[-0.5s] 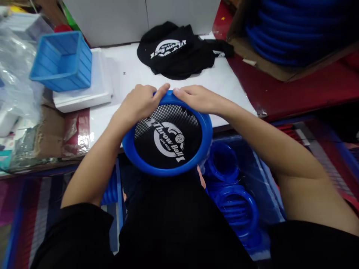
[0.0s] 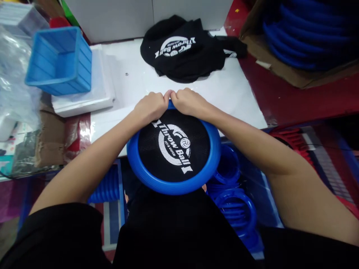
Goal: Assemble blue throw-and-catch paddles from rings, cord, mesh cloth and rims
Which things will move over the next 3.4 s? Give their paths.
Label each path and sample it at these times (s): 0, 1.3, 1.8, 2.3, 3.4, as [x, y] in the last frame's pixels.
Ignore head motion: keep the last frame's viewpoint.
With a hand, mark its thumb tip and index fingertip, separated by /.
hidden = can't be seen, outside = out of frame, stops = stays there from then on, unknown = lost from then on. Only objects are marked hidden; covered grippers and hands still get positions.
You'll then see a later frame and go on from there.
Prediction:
blue paddle with black mesh: [173, 148] [186, 169] [189, 172] [193, 159] [176, 186]
right hand: [169, 97]/[171, 102] [202, 176]/[202, 160] [226, 187]/[221, 157] unknown

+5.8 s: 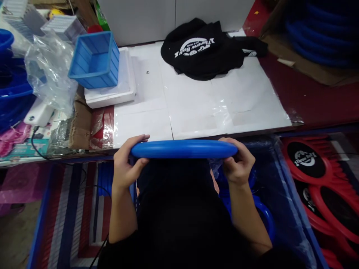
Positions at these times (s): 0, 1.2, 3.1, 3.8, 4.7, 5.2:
blue paddle with black mesh: [184, 149] [170, 163] hidden hidden hidden hidden
blue plastic ring: hidden hidden hidden hidden [261, 171] [206, 115]
left hand: [155, 160]/[150, 140] [121, 171]/[118, 158] unknown
right hand: [221, 157]/[221, 142] [203, 161]/[198, 147] [163, 159]/[150, 156] [175, 157]/[169, 156] [237, 168]/[240, 168] [188, 163]/[189, 155]

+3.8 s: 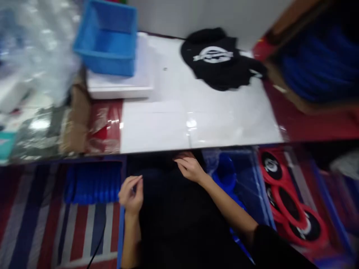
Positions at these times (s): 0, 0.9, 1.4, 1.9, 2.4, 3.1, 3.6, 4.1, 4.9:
blue plastic ring: hidden [251, 178] [232, 127] [181, 150] [181, 155] [188, 153] [202, 120] [203, 123] [215, 124]
thin silvery cord: hidden hidden hidden hidden hidden hidden [195, 161] [173, 142] [201, 152]
left hand: [144, 181]/[143, 180] [203, 127]/[199, 125] [208, 146]/[190, 120] [150, 152]/[132, 140] [188, 137]/[195, 121] [169, 114]/[175, 111] [171, 117]/[171, 118] [168, 125]/[172, 123] [183, 137]/[187, 138]
right hand: [181, 163]/[174, 161] [233, 175]/[234, 175] [205, 173]/[206, 164] [220, 130]/[219, 115] [207, 117]/[199, 111] [205, 143]/[190, 121] [253, 227]/[209, 164] [215, 183]/[219, 168] [214, 177]/[213, 186]

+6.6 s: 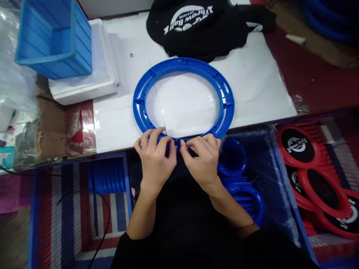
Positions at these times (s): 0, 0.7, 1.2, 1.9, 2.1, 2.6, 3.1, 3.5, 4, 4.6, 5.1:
blue plastic ring: [184, 105] [183, 104] [182, 104] [180, 103] [181, 103] [180, 104] [180, 104] [179, 103] [179, 105] [179, 105] [175, 109]
thin silvery cord: [177, 140] [186, 139] [186, 140] [196, 137] [197, 136] [197, 136] [205, 134] [204, 133] [203, 134] [208, 134] [200, 138]
left hand: [171, 141]/[172, 142] [176, 141]/[178, 142] [181, 139]/[178, 145] [181, 140]/[189, 143] [181, 140]/[187, 143] [184, 142]/[191, 139] [192, 137]/[192, 141] [193, 138]/[193, 141] [193, 136]/[194, 140] [201, 135]/[199, 140] [188, 142]/[189, 147]
right hand: [183, 141]/[186, 151] [197, 140]/[194, 146] [194, 140]/[194, 152] [206, 136]/[204, 141] [206, 135]/[204, 139] [203, 137]/[204, 147] [213, 135]/[211, 137] [214, 132]/[213, 136] [214, 130]/[213, 137] [209, 135]/[213, 140] [212, 132]/[209, 138]

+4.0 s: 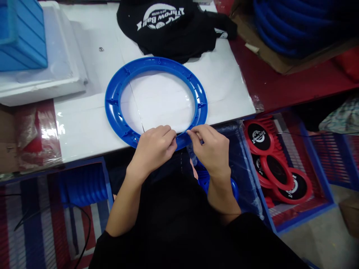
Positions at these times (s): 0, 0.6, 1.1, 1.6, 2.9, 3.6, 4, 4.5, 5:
blue plastic ring: [156, 105] [157, 105] [152, 109] [151, 111] [149, 113] stops
thin silvery cord: [181, 133] [186, 132] [179, 137] [182, 139] [183, 137] [188, 132] [186, 133] [188, 143] [186, 134]
left hand: [172, 136]/[173, 140] [179, 134]/[178, 139] [167, 142]/[169, 146] [178, 140]/[179, 142] [179, 145]/[185, 136] [178, 140]/[178, 142] [178, 145]/[177, 149] [177, 144]/[176, 145] [176, 143]/[177, 145]
right hand: [191, 129]/[191, 135] [187, 133]/[191, 139] [189, 131]/[186, 136] [187, 139]/[184, 143] [188, 134]/[189, 138] [194, 128]/[193, 131] [193, 128]/[191, 132] [188, 137]/[186, 138] [192, 128]/[189, 133]

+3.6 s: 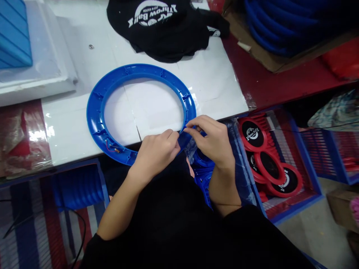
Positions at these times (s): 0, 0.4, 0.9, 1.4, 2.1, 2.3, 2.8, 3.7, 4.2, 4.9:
blue plastic ring: [141, 115] [142, 115] [146, 112] [143, 114] [144, 113] stops
thin silvery cord: [182, 132] [180, 133] [182, 143] [180, 134] [181, 139] [182, 134] [178, 136] [181, 133] [181, 136] [177, 138]
left hand: [173, 140]/[173, 142] [172, 145]/[171, 149] [172, 144]/[171, 145] [171, 143]/[172, 145] [172, 142]/[172, 144] [171, 143]/[171, 146] [174, 143]/[171, 144] [177, 137]/[175, 142] [174, 139]/[173, 144] [169, 146]/[166, 149]
right hand: [188, 127]/[187, 130] [187, 128]/[185, 131] [183, 137]/[181, 138] [186, 128]/[183, 133] [185, 138]/[184, 140] [190, 129]/[188, 133] [186, 133]/[184, 137] [186, 131]/[188, 138] [184, 136]/[188, 141] [185, 134]/[184, 138]

